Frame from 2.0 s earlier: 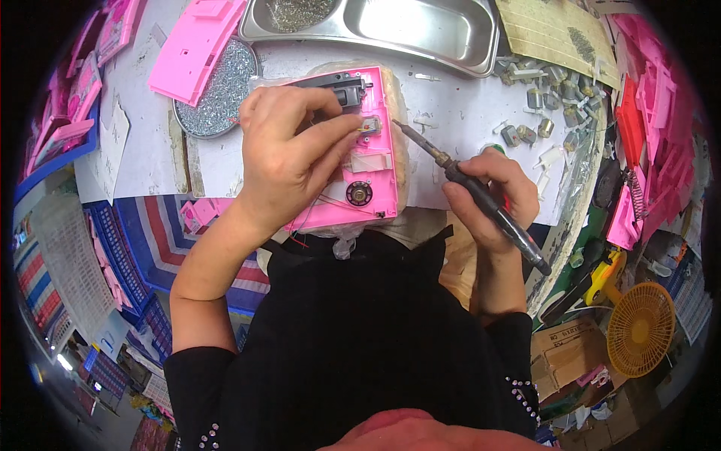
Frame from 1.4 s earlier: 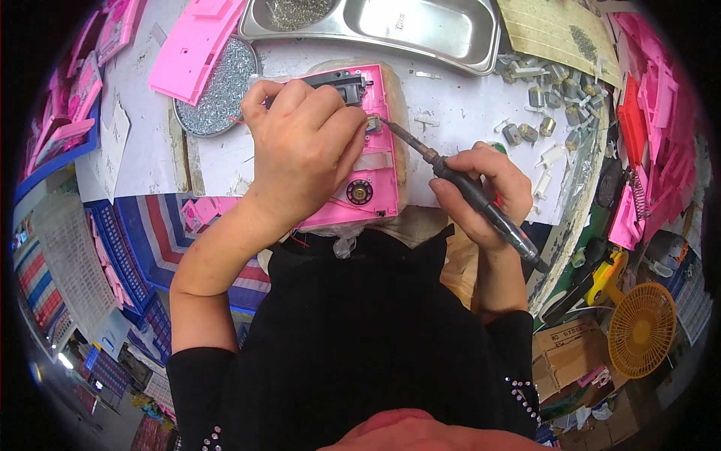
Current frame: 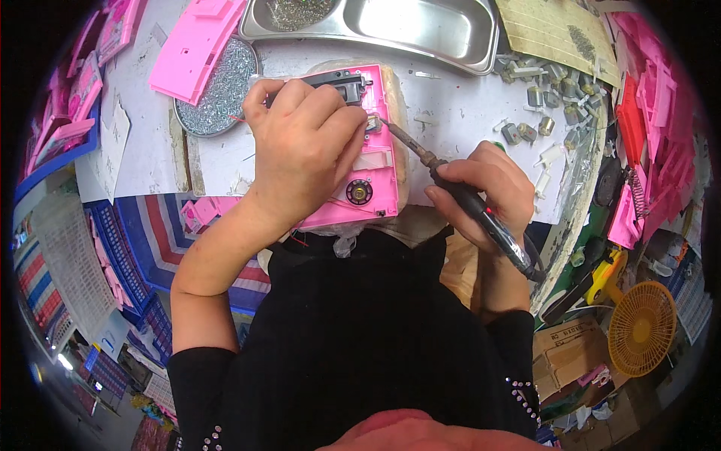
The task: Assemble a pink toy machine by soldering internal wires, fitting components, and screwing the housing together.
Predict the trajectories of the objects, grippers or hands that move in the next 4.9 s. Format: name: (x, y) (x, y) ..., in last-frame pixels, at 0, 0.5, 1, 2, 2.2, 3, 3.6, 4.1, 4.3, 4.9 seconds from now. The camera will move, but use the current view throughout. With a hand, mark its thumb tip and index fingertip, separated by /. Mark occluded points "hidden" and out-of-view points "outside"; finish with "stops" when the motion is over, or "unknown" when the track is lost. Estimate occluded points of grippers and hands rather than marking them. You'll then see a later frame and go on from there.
black soldering iron: (464, 196) (471, 199) (489, 191) (391, 103) (390, 104) (452, 140) (428, 178) (419, 175) (424, 176) (436, 173)
pink toy housing with circuit board: (340, 148) (341, 147) (329, 148) (323, 150) stops
left hand: (355, 124)/(359, 116) (358, 142)/(363, 127) (278, 143)/(262, 111) (325, 119)/(332, 114) (322, 118)/(334, 117) (320, 125)/(315, 127) (320, 121)/(310, 126) (321, 121)/(310, 129) stops
right hand: (430, 184)/(444, 170) (435, 188)/(455, 170) (459, 182)/(481, 166) (343, 106)/(352, 55) (339, 109)/(350, 54) (417, 139)/(441, 107) (394, 172)/(409, 148) (382, 173)/(397, 149) (388, 173)/(404, 149) (403, 168)/(415, 145)

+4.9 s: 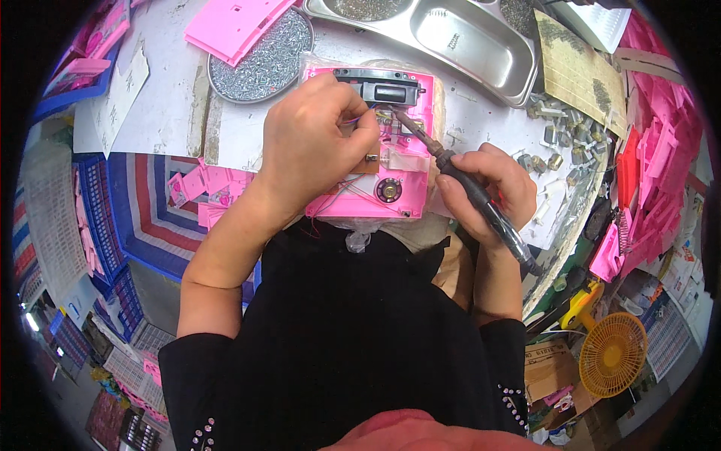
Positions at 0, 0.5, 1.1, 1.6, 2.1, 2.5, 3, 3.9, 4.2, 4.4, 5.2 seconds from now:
black soldering iron: (469, 186) (462, 178) (461, 176) (464, 179) (487, 192) (492, 189) (486, 188) (462, 186) (463, 186) (456, 180) (464, 187)
right hand: (437, 176)/(456, 157) (422, 168)/(440, 148) (424, 166)/(442, 147) (429, 167)/(448, 146) (457, 184)/(483, 168) (464, 179)/(487, 166) (455, 180)/(479, 165) (425, 176)/(449, 155) (427, 175)/(448, 156) (424, 165)/(440, 148) (430, 174)/(452, 156)

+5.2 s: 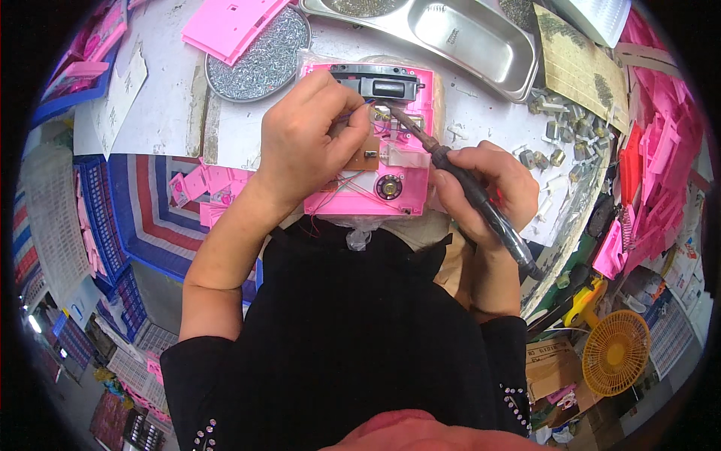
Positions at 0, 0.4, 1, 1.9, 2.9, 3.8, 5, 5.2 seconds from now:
black soldering iron: (464, 184) (462, 183) (461, 181) (465, 187) (484, 182) (458, 179) stops
right hand: (430, 171)/(452, 152) (428, 169)/(448, 151) (427, 168)/(445, 148) (432, 176)/(450, 163) (452, 176)/(477, 157) (424, 166)/(442, 149) stops

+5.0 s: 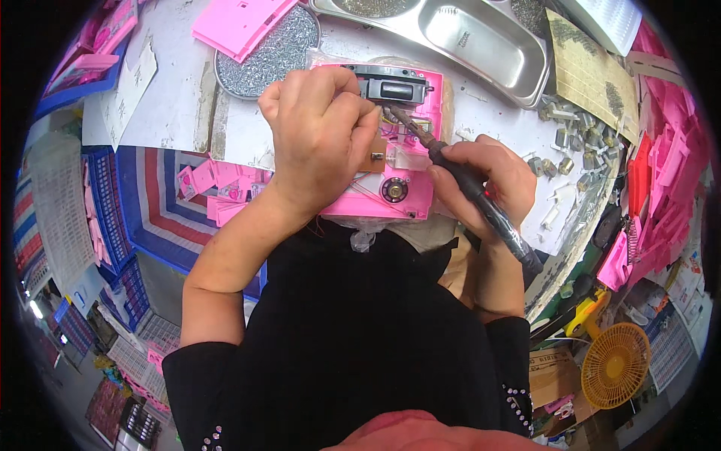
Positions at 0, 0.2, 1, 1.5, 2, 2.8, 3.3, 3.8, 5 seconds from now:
black soldering iron: (464, 179) (466, 180) (474, 189) (488, 190) (502, 192) (525, 213) (497, 187) (440, 137) (476, 239)
left hand: (369, 112)/(364, 111) (367, 115)/(362, 116) (368, 113)/(363, 114) (367, 113)/(362, 114) (351, 116)/(346, 109) (408, 154)/(409, 154) (389, 143)/(391, 133) (390, 141)/(384, 137) (388, 169)/(388, 160)
right hand: (431, 167)/(449, 148) (429, 169)/(450, 151) (440, 178)/(461, 161) (458, 181)/(481, 164) (473, 182)/(498, 168) (499, 198)/(522, 189) (461, 173)/(490, 144) (411, 140)/(420, 93) (452, 234)/(459, 218)

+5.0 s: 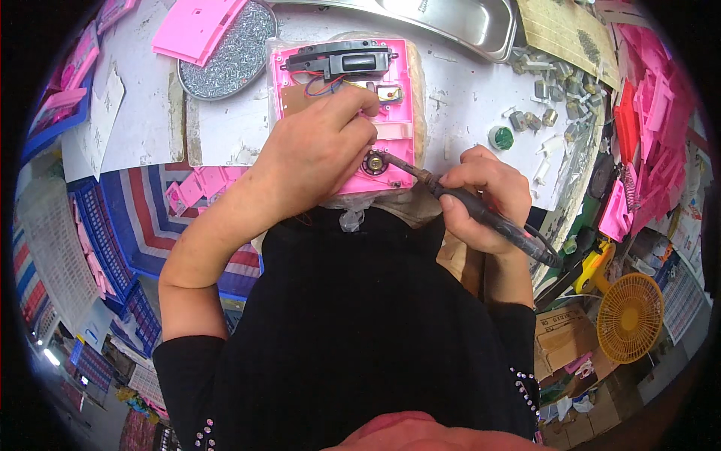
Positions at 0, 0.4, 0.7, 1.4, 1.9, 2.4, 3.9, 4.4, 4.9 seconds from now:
black soldering iron: (467, 201) (472, 201) (490, 200) (477, 199) (476, 202) (472, 201) (633, 232) (629, 227) (629, 227)
left hand: (365, 143)/(363, 134) (361, 145)/(364, 135) (361, 146)/(364, 136) (366, 147)/(365, 139) (366, 149)/(365, 142) (366, 153)/(365, 143) (356, 148)/(356, 140) (348, 159)/(365, 142) (349, 133)/(368, 103)
right hand: (441, 199)/(445, 180) (442, 194)/(447, 175) (468, 197)/(476, 178) (450, 200)/(456, 178) (445, 200)/(452, 181) (441, 199)/(446, 180) (635, 229)/(636, 231) (572, 182)/(586, 163) (395, 101)/(413, 97)

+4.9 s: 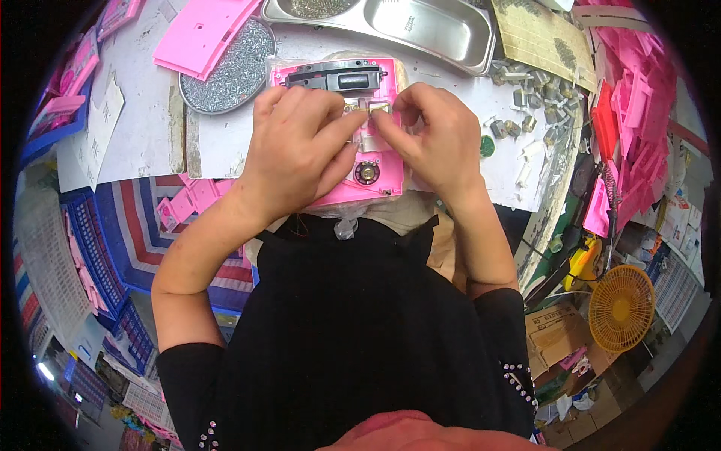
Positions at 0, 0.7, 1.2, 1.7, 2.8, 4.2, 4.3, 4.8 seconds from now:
left hand: (343, 147)/(360, 118) (361, 139)/(386, 109) (359, 140)/(381, 109) (358, 140)/(376, 115) (360, 140)/(377, 115) (369, 141)/(384, 115) stops
right hand: (384, 115)/(401, 111) (417, 109)/(411, 103) (403, 117)/(404, 110) (395, 111)/(407, 110) (396, 107)/(403, 110) (388, 134)/(384, 107) (415, 120)/(408, 100) (397, 106)/(398, 102)

